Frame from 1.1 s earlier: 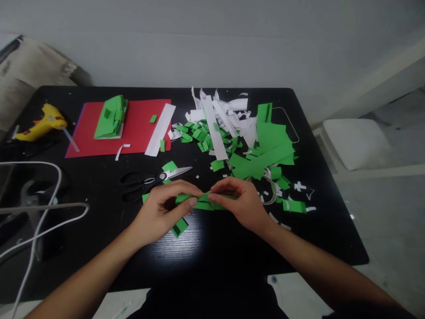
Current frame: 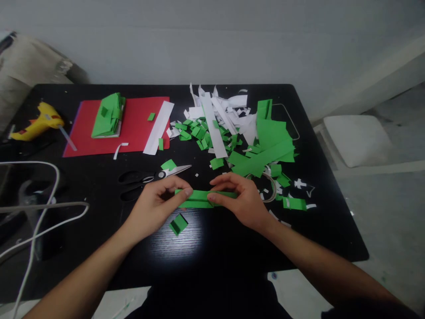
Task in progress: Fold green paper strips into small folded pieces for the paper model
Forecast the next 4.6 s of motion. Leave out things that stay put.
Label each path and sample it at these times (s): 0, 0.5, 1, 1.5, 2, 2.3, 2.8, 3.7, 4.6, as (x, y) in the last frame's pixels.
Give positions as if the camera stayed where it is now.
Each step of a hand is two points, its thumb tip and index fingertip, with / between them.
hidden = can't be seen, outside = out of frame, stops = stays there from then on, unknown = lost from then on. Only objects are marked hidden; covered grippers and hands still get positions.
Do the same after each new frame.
folded green paper strip: (201, 199) (203, 189) (201, 192) (206, 209) (203, 204) (202, 205) (203, 207) stops
left hand: (194, 189)/(191, 194) (181, 180)/(185, 171) (199, 193)/(194, 193) (197, 194)/(200, 195) (196, 197)/(198, 192) (201, 198)/(199, 196) (200, 196)/(201, 196) (202, 198)/(203, 196) (199, 195)/(203, 196)
right hand: (205, 197)/(211, 185) (209, 191)/(213, 183) (202, 203)/(208, 191) (207, 194)/(207, 193) (205, 201)/(210, 191) (205, 202)/(207, 189) (207, 195)/(206, 194) stops

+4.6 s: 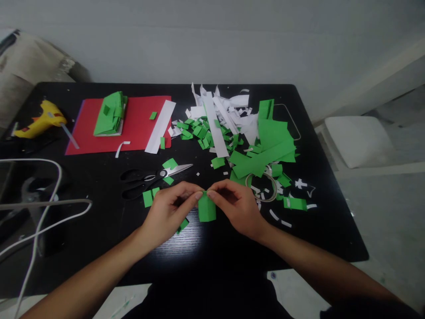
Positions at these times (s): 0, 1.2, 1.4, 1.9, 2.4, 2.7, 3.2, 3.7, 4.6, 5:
folded green paper strip: (207, 206) (207, 193) (207, 193) (206, 189) (205, 191) (205, 192) (205, 192) (210, 198) (206, 185) (204, 193)
left hand: (201, 194)/(204, 195) (198, 189)/(199, 188) (196, 187)/(196, 191) (196, 187)/(195, 188) (198, 187)/(198, 187) (195, 188)/(194, 192) (199, 187)/(197, 190) (204, 201)/(202, 192) (198, 195)/(197, 186) (194, 194)/(199, 198)
right hand: (206, 194)/(208, 194) (203, 198)/(208, 193) (204, 197)/(207, 192) (211, 187)/(212, 184) (210, 188)/(211, 185) (209, 190)/(210, 186) (208, 188)/(209, 185) (210, 188)/(211, 176) (205, 195)/(213, 190) (213, 195)/(207, 198)

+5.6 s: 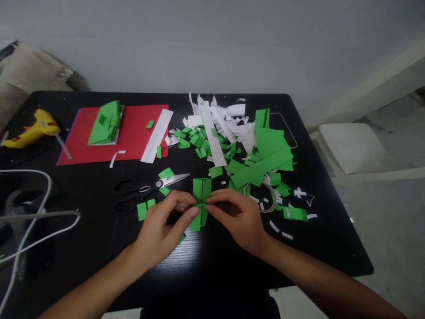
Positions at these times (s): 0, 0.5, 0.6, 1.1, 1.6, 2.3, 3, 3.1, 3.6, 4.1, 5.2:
left hand: (194, 209)/(196, 205) (196, 208)/(196, 204) (196, 208)/(196, 205) (197, 207)/(195, 207) (197, 209)/(194, 198) (195, 209)/(196, 208) (193, 204)/(197, 200) (198, 208)/(199, 206) (197, 207)/(197, 210) (197, 207)/(196, 209) (199, 210)/(198, 215)
right hand: (205, 208)/(206, 203) (206, 207)/(207, 202) (206, 207)/(206, 202) (206, 208)/(207, 203) (207, 206)/(210, 202) (204, 211)/(202, 208) (205, 210)/(202, 207) (205, 211)/(202, 208) (205, 212)/(206, 206) (203, 213)/(220, 204) (201, 217)/(220, 204)

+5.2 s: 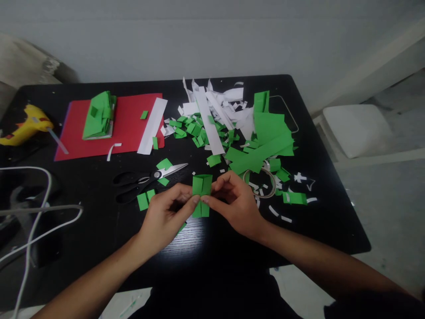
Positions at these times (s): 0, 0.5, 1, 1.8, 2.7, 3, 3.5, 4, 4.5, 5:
folded green paper strip: (202, 195) (202, 192) (202, 192) (198, 186) (205, 196) (202, 197) (204, 197) (200, 198) stops
left hand: (198, 198)/(196, 202) (194, 195)/(195, 199) (195, 196)/(196, 192) (195, 198)/(188, 200) (199, 202)/(194, 201) (196, 197)/(198, 201) (206, 207)/(203, 207) (204, 205)/(203, 203) (196, 194)/(203, 203) (196, 193)/(198, 195)
right hand: (200, 204)/(218, 191) (202, 200)/(214, 184) (204, 194)/(208, 193) (202, 202)/(207, 196) (204, 192)/(206, 183) (201, 197)/(201, 184) (204, 192)/(203, 182) (206, 196)/(198, 185) (204, 196)/(198, 189) (203, 198)/(199, 191)

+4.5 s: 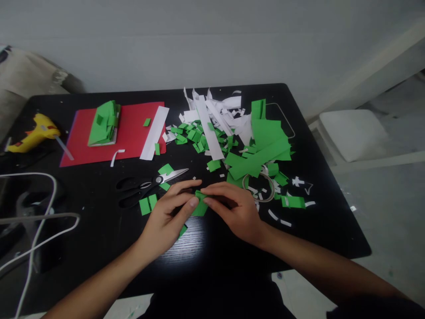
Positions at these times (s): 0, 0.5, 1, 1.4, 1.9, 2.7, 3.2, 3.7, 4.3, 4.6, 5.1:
left hand: (197, 198)/(203, 207) (196, 197)/(199, 199) (197, 200)/(192, 199) (196, 199)/(196, 194) (196, 197)/(200, 193) (195, 197)/(197, 195) (197, 198)/(197, 195) (195, 199)/(196, 198) (195, 200)/(198, 198) (196, 200)/(198, 195) (196, 201)/(198, 203)
right hand: (205, 201)/(199, 193) (203, 202)/(200, 196) (203, 203)/(200, 197) (202, 203)/(200, 194) (202, 203)/(201, 198) (200, 209)/(203, 197) (201, 205)/(203, 198) (202, 202)/(203, 198) (202, 203)/(200, 199) stops

